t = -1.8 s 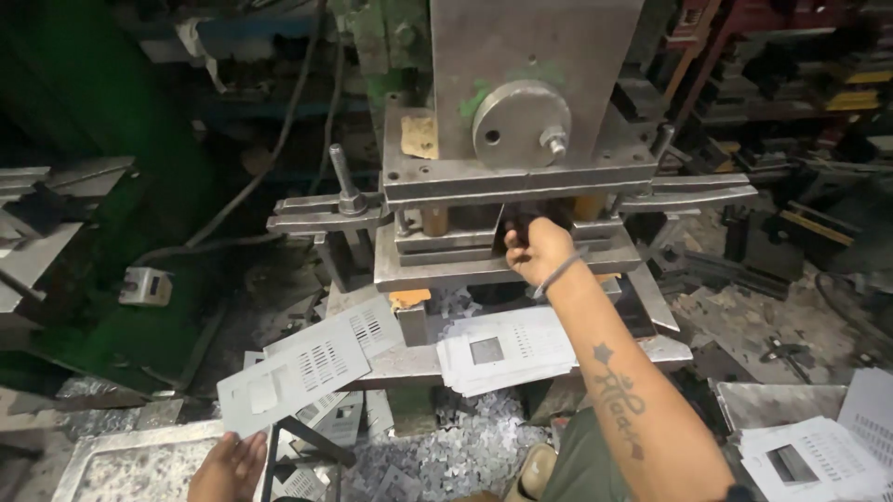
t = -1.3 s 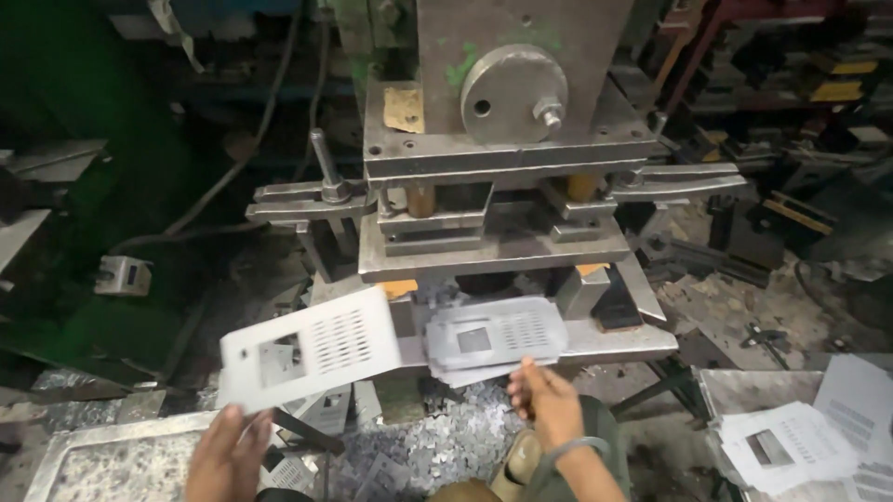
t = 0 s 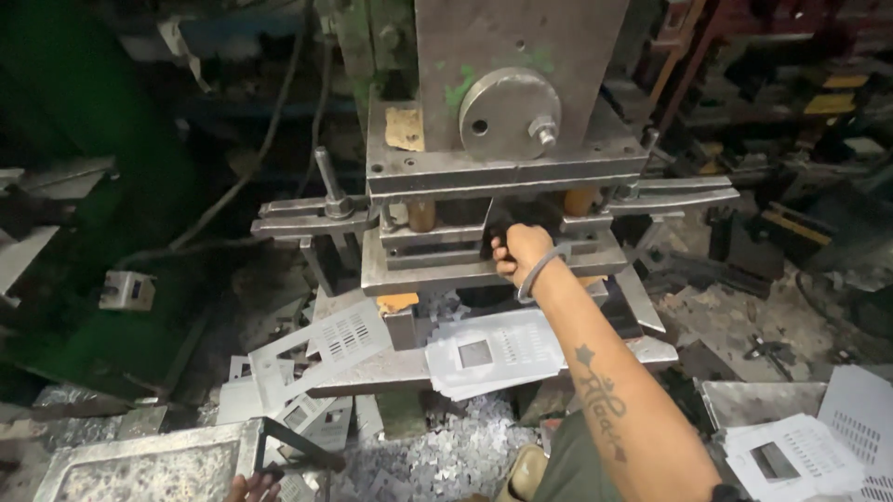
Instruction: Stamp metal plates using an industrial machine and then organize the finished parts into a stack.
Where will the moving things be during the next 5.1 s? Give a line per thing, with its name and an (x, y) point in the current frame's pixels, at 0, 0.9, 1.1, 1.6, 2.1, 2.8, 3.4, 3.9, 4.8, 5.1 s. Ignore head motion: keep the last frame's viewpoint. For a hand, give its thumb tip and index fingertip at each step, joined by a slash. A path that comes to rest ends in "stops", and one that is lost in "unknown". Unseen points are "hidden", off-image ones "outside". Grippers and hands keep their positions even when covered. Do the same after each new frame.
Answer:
slotted metal plate: (522, 223) (516, 230) (483, 242) (504, 351) (500, 353) (500, 353) (500, 353) (500, 353) hidden hidden
slotted metal plate: (321, 354) (302, 383) (283, 391) (389, 340) (516, 242) (526, 226) (530, 226) (529, 228) (505, 347) (505, 347)
right hand: (507, 239)/(500, 233) (504, 233)/(495, 227) (513, 248)/(506, 251) (529, 378)/(516, 389) (508, 245)/(496, 248) (511, 242)/(504, 234) (514, 235)/(508, 227) (524, 245)/(522, 250) (463, 425)/(460, 437) (342, 411)/(345, 393)

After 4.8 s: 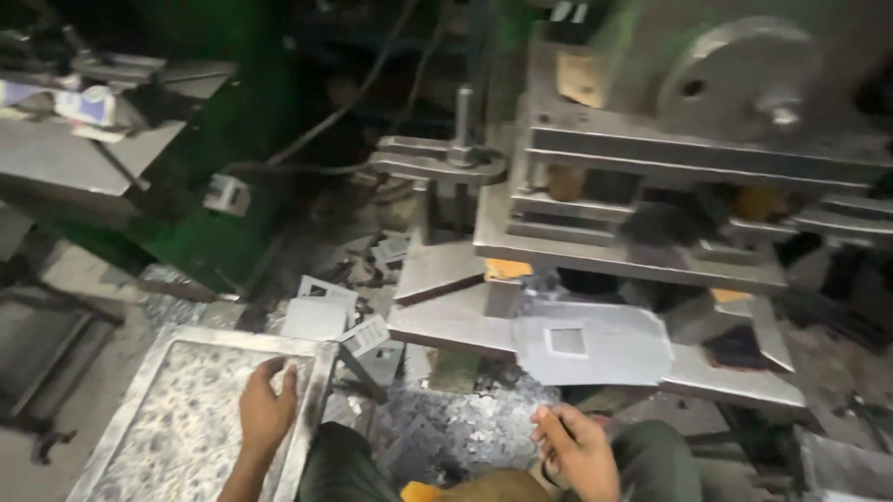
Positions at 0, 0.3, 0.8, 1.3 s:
square-topped metal stool: (202, 418) (202, 418) (158, 410) (178, 400)
left hand: (295, 372)/(284, 365) (248, 456)/(204, 458) (302, 379)/(272, 359) (273, 314)/(256, 344)
right hand: (542, 413)/(534, 423) (434, 367)/(438, 350) (358, 342)/(359, 302) (363, 330)/(374, 301)

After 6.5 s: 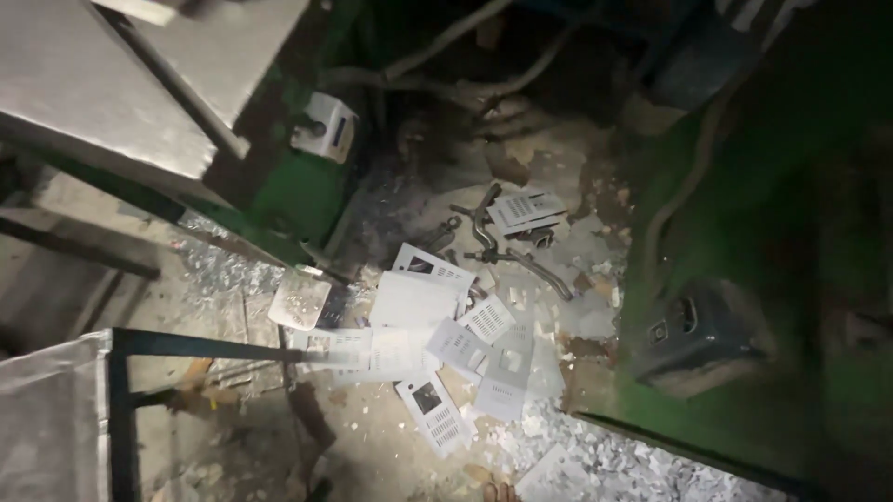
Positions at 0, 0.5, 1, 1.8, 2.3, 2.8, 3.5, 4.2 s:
bunch of slotted metal plates: (505, 379) (505, 379) (542, 374) (525, 366) (453, 360) (442, 336) (491, 342) (471, 311)
slotted metal plate: (463, 350) (463, 350) (463, 350) (463, 350) (485, 337) (536, 342) (487, 344) hidden
right hand: (486, 485)/(490, 479) (552, 416)/(554, 402) (506, 372)/(556, 361) (512, 386)/(517, 361) (513, 348)/(525, 331) (549, 326)/(551, 317) (519, 303)/(518, 283) (479, 253)/(481, 247)

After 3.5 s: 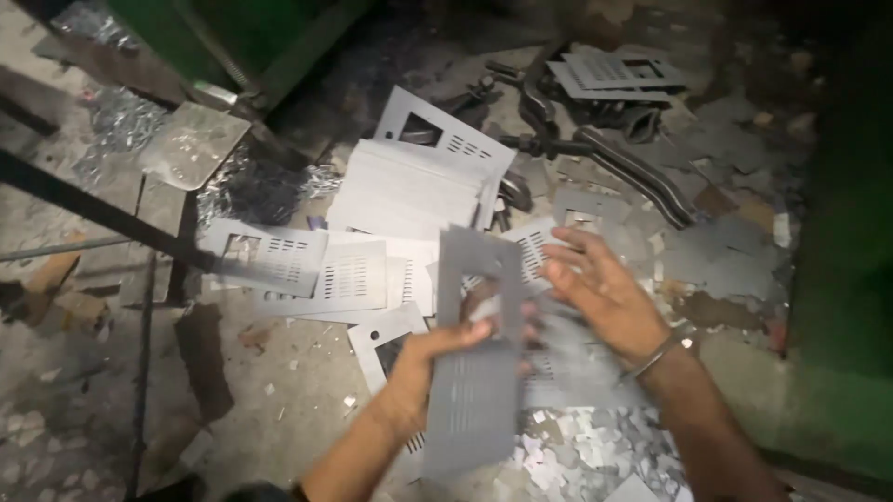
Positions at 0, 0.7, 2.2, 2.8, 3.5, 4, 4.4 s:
bunch of slotted metal plates: (472, 351) (447, 281) (404, 303) (385, 317) (389, 316) (389, 324) (402, 318)
slotted metal plate: (393, 376) (393, 376) (369, 301) hidden hidden hidden hidden
slotted metal plate: (527, 254) (527, 254) (527, 254) (548, 262) (531, 263) (543, 244) (415, 326)
left hand: (476, 323)/(515, 292) (456, 244)/(478, 227) (411, 310)/(432, 280) (346, 295)/(426, 282) (373, 305)/(430, 292) (381, 318)/(415, 298) (368, 305)/(419, 287)
right hand: (546, 269)/(548, 234) (468, 170)/(483, 170) (439, 306)/(431, 285) (574, 266)/(624, 245) (553, 253)/(609, 238) (599, 227)/(605, 224) (467, 380)/(453, 358)

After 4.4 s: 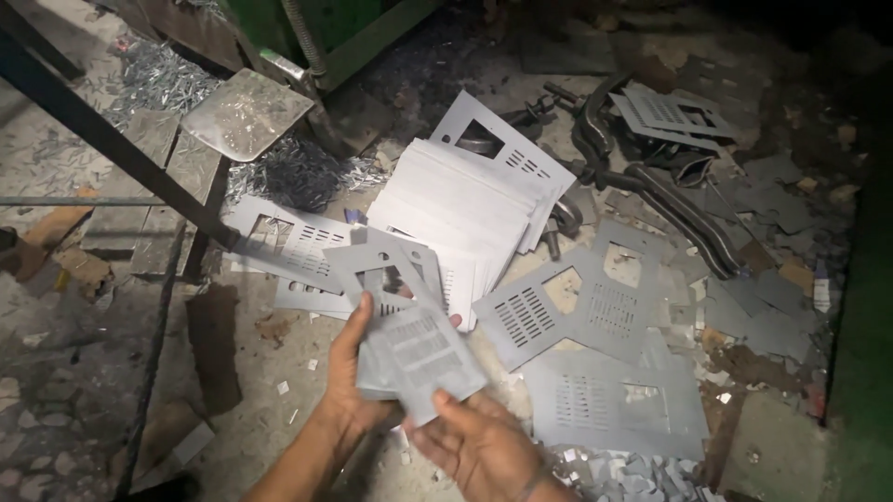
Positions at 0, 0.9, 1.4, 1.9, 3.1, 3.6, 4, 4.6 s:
bunch of slotted metal plates: (398, 318) (393, 314) (425, 314) (411, 318) (418, 330) (405, 331) (411, 329) (413, 334)
slotted metal plate: (618, 293) (617, 283) (518, 327) (418, 309) hidden hidden hidden hidden
slotted metal plate: (539, 308) (539, 308) (539, 308) (539, 308) (424, 327) hidden hidden hidden
pair of slotted metal plates: (617, 400) (617, 400) (617, 400) (617, 400) (617, 400) (608, 388) (601, 390) (590, 369)
left hand: (366, 297)/(417, 292) (345, 288)/(415, 283) (425, 322)/(440, 297) (408, 312)/(428, 292) (386, 305)/(436, 306) (383, 316)/(427, 312) (394, 322)/(429, 313) (400, 327)/(430, 320)
right hand: (449, 395)/(438, 370) (567, 307)/(637, 298) (509, 311)/(538, 291) (443, 336)/(448, 324) (433, 434)/(422, 321) (559, 433)/(556, 345) (624, 388)/(692, 362) (618, 364)/(633, 330)

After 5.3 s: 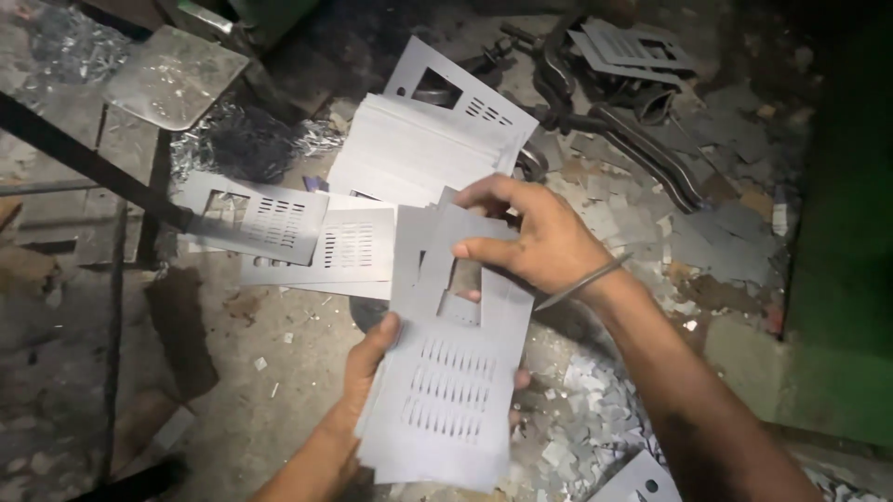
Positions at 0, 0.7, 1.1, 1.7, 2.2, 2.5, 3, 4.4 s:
bunch of slotted metal plates: (444, 342) (475, 358) (494, 282) (501, 298) (487, 269) (533, 253) (526, 288) (517, 295)
slotted metal plate: (251, 219) (251, 219) (251, 219) (251, 219) (251, 219) (251, 219) (244, 156) (230, 178)
left hand: (389, 310)/(487, 302) (507, 398)/(446, 326) (514, 364)/(419, 262) (471, 318)/(443, 266) (445, 279)/(434, 245) (317, 231)/(283, 201) (289, 247)/(305, 160) (274, 264)/(307, 186)
right hand: (464, 254)/(466, 205) (470, 314)/(461, 311) (504, 301)/(488, 267) (500, 318)/(512, 261) (506, 294)/(511, 288) (562, 285)/(561, 255) (540, 323)/(518, 288) (507, 339)/(503, 303)

